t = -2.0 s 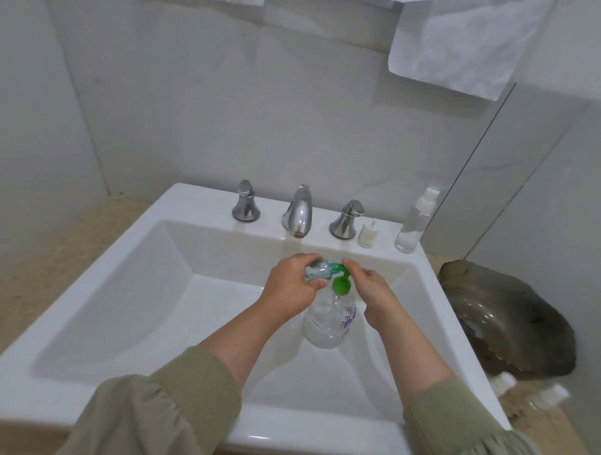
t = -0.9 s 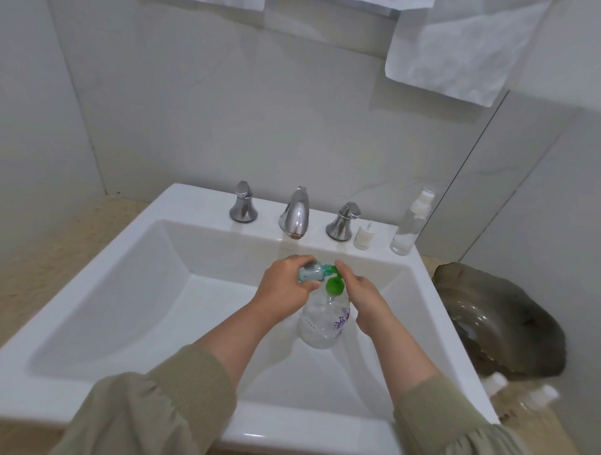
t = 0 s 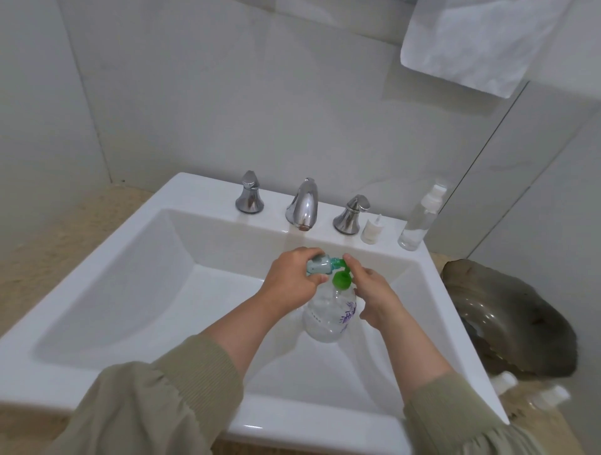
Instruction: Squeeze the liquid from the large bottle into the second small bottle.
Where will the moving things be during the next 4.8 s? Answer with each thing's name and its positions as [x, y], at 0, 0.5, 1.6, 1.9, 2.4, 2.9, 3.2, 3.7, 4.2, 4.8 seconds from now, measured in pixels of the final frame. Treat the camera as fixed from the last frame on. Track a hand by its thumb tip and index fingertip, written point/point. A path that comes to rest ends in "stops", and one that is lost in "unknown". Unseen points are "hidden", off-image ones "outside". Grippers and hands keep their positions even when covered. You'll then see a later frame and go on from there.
right hand: [344, 255]/[344, 272] [340, 254]/[341, 269] [344, 257]/[341, 274] [338, 257]/[336, 279] [338, 258]/[333, 280] [338, 258]/[334, 281] [339, 256]/[335, 279] [337, 256]/[333, 280] [339, 257]/[336, 278] [347, 257]/[343, 271]

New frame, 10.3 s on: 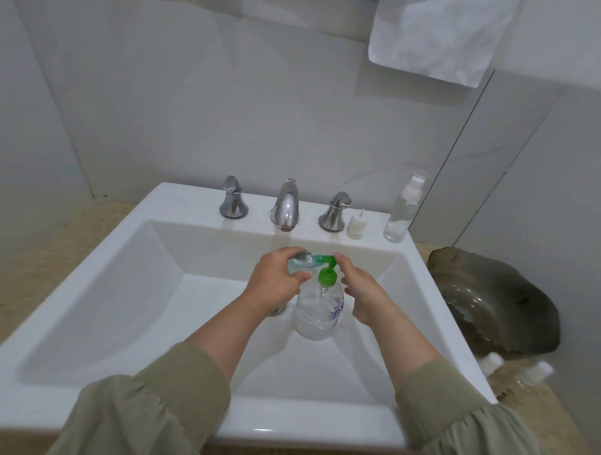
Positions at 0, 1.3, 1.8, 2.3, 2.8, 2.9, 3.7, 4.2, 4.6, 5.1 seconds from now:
small blue bottle: [300, 263] [300, 264] [276, 264] [294, 275] [302, 271] stops
left hand: [308, 270]/[309, 250] [308, 272]/[308, 251] [284, 275]/[279, 261] [302, 288]/[298, 270] [310, 280]/[306, 260] stops
right hand: [333, 252]/[333, 269] [330, 253]/[328, 266] [338, 248]/[328, 264] [333, 246]/[324, 260] [322, 250]/[317, 266] [321, 250]/[315, 268] [322, 253]/[316, 274] [321, 249]/[319, 274] [322, 252]/[320, 274] [323, 254]/[319, 275]

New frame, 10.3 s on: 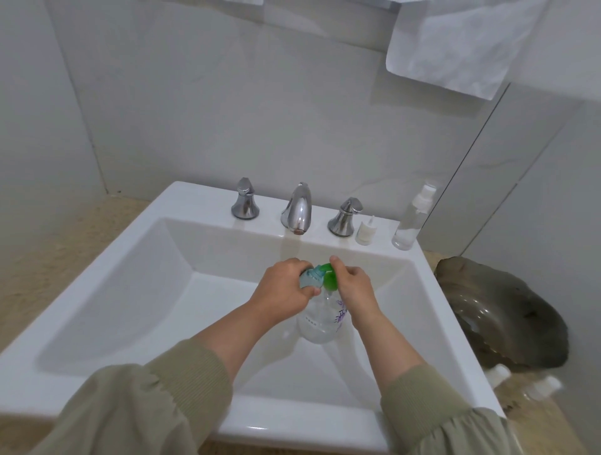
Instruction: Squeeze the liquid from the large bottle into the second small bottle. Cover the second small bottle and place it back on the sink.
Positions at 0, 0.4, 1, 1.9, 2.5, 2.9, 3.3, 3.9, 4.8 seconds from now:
small blue bottle: [311, 278] [310, 274] [309, 276] [301, 274] [302, 282] [311, 290] stops
white spray cap: [366, 233] [366, 233] [366, 233] [368, 229] [358, 243] [355, 253] [339, 264] [337, 269] [336, 274]
left hand: [320, 283]/[315, 268] [319, 280]/[313, 262] [317, 280]/[312, 263] [305, 276]/[301, 259] [309, 285]/[305, 268] [317, 299]/[318, 282] [319, 295]/[323, 281] stops
right hand: [332, 254]/[332, 270] [332, 254]/[329, 272] [331, 256]/[323, 277] [355, 226]/[381, 218] [357, 235]/[365, 239] [354, 252]/[359, 234] [339, 267]/[343, 240] [327, 270]/[336, 246] [333, 274]/[333, 246]

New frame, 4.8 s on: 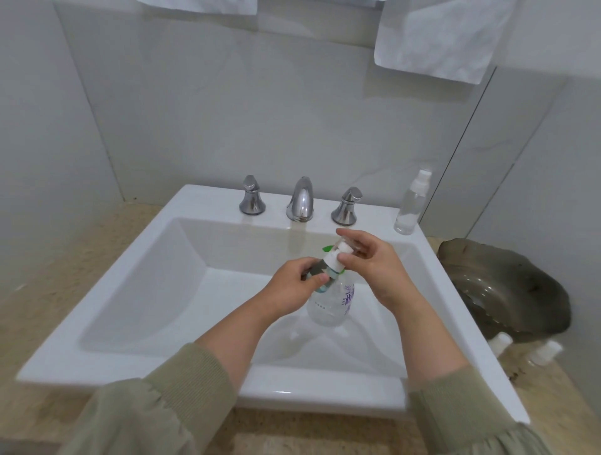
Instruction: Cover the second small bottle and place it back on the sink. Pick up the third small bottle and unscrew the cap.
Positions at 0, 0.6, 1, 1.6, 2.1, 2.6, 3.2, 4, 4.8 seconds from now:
small blue bottle: [321, 273] [321, 272] [321, 271] [324, 269] [321, 260] [324, 258] [376, 229] [368, 217] [368, 217]
white spray cap: [339, 256] [339, 256] [340, 255] [344, 252] [345, 248] [348, 246] [387, 208] [373, 199] [373, 199]
left hand: [325, 274]/[330, 265] [325, 272]/[330, 263] [325, 272]/[331, 263] [328, 268]/[330, 262] [322, 260]/[323, 263] [328, 261]/[326, 257] [313, 253]/[314, 240] [336, 276]/[333, 278] [431, 307]/[433, 298]
right hand: [336, 257]/[335, 231] [332, 253]/[333, 232] [335, 253]/[335, 232] [341, 261]/[340, 236] [338, 256]/[342, 238] [343, 250]/[350, 234] [378, 206]/[392, 200] [377, 231]/[389, 223] [499, 336]/[494, 322]

